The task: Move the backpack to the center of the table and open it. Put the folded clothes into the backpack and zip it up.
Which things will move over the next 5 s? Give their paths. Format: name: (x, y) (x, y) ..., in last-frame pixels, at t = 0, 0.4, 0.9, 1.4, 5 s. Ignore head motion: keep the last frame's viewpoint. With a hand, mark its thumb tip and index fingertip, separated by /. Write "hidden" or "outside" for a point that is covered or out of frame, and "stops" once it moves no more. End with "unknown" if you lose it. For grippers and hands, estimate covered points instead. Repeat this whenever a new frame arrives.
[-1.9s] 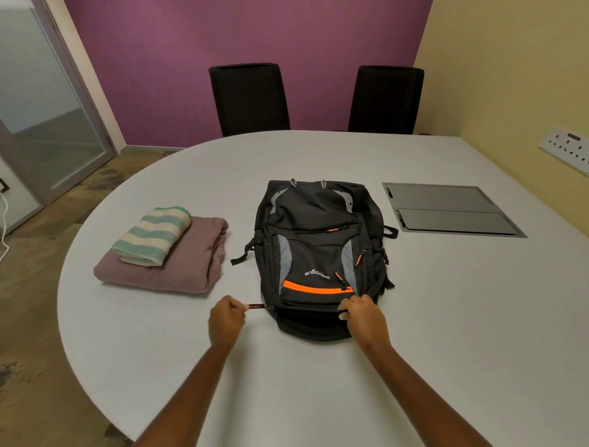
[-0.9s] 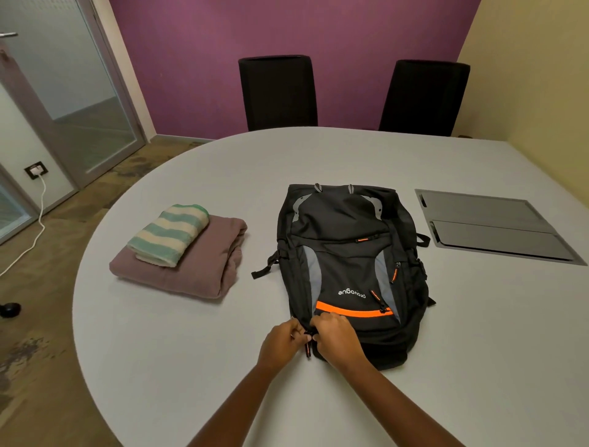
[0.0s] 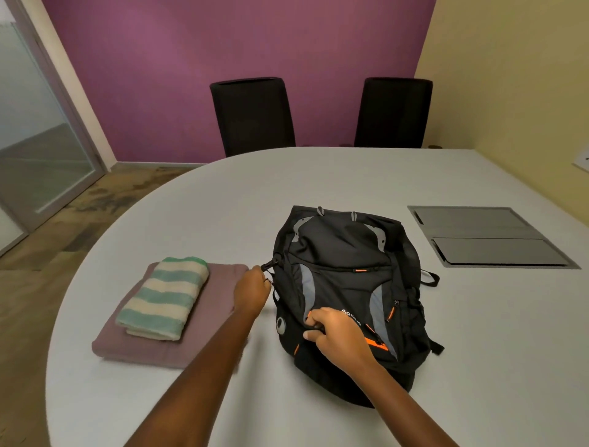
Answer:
black backpack with orange stripe: (350, 295) (325, 286) (281, 287) stops
left hand: (263, 276)/(259, 277) (255, 284)/(261, 280) (191, 274)/(191, 268) (143, 300)/(107, 308) (302, 368)/(299, 336)
right hand: (303, 324)/(305, 325) (295, 309)/(296, 313) (266, 332)/(265, 333) (204, 285)/(215, 268) unknown

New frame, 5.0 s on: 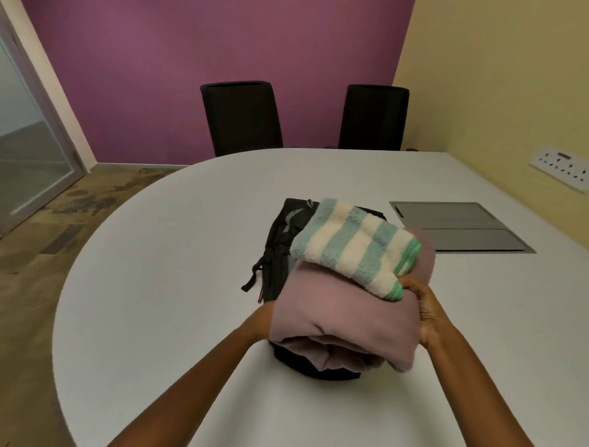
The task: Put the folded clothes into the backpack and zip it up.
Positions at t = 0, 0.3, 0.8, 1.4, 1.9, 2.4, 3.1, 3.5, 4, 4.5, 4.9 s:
black backpack with orange stripe: (283, 258) (326, 282) (334, 294) (321, 247) (339, 217) (328, 213) (326, 240) (319, 248) (322, 248) (328, 246) (336, 256)
folded pink garment and striped towel: hidden hidden (442, 331) (377, 315) (340, 306) (316, 296) (320, 301) (321, 305) (324, 297) (328, 266) (338, 262)
left hand: (305, 333)/(299, 311) (320, 339)/(321, 327) (324, 242)/(321, 255) (337, 146)/(344, 148) (338, 169)/(345, 173) (336, 211)/(340, 217) (324, 190)/(332, 194) (319, 192)/(328, 195) (324, 186)/(333, 188) (346, 168)/(355, 167) (341, 187)/(349, 184)

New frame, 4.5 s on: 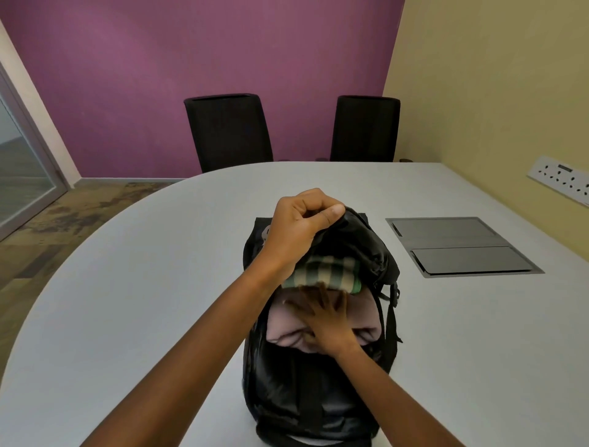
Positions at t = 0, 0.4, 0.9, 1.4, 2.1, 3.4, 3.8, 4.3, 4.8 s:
black backpack with orange stripe: (318, 323) (328, 322) (331, 323) (329, 320) (327, 319) (328, 320) (329, 320) (329, 327) (331, 327)
left hand: (339, 207)/(349, 209) (334, 225)/(343, 222) (345, 335)/(342, 352) (244, 338)/(253, 333) (252, 329)/(257, 328) (237, 343)/(237, 347) (248, 379)/(249, 383) (259, 403)/(257, 420) (250, 403)/(262, 415)
right hand: (309, 365)/(293, 313) (313, 357)/(299, 328) (343, 316)/(336, 310) (297, 329)/(308, 293) (301, 329)/(309, 289) (297, 334)/(305, 295) (297, 336)/(304, 297) (278, 382)/(288, 398) (267, 407)/(273, 427)

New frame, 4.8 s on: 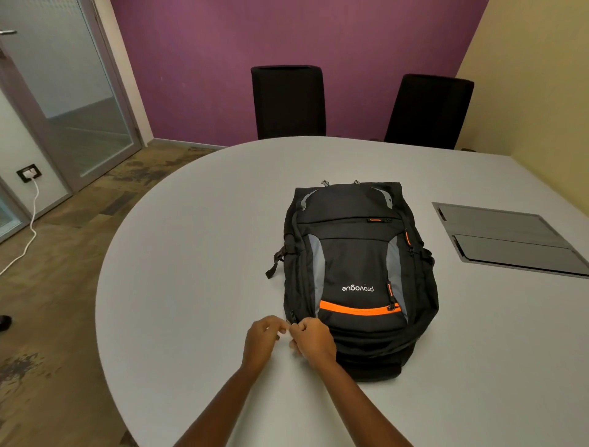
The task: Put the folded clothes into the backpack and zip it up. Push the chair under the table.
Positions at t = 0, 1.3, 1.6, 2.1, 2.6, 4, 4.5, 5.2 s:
black backpack with orange stripe: (359, 273) (339, 266) (340, 267) (334, 277) (335, 275) (338, 285) stops
left hand: (281, 318)/(289, 328) (363, 386)/(348, 365) (358, 347)/(360, 326) (353, 370)/(335, 369) (394, 333)/(386, 328) (362, 351)/(350, 339) (354, 388)/(334, 394) outside
right hand: (294, 325)/(297, 338) (374, 357)/(372, 354) (388, 349)/(384, 344) (418, 324)/(416, 328) (427, 325)/(425, 330) (389, 347)/(376, 360) (398, 403)/(389, 399) outside

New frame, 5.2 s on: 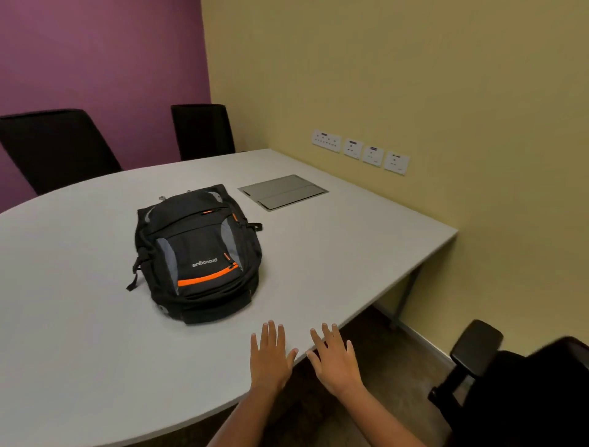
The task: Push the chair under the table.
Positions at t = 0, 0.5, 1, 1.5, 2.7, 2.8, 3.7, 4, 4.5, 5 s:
black office chair: (529, 401) (529, 401) (529, 401) outside outside outside outside outside (570, 433) (546, 374)
left hand: (295, 345)/(280, 320) (413, 346)/(390, 312) outside outside outside outside outside outside outside outside/(580, 336)
right hand: (308, 334)/(314, 333) (475, 381)/(446, 330) outside outside unknown

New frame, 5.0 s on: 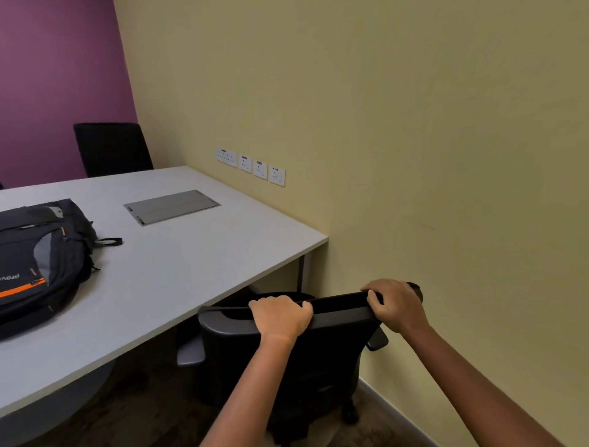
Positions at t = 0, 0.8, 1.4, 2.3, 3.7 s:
black office chair: (296, 363) (352, 380) (359, 389) (298, 331) (247, 290)
left hand: (306, 299)/(286, 321) (319, 322)/(282, 349) (315, 324)/(294, 356) (269, 282)/(258, 310) (213, 247)/(194, 266)
right hand: (372, 289)/(363, 290) (378, 311)/(365, 315) (388, 300)/(375, 308) (325, 254)/(314, 262) (263, 232)/(257, 239)

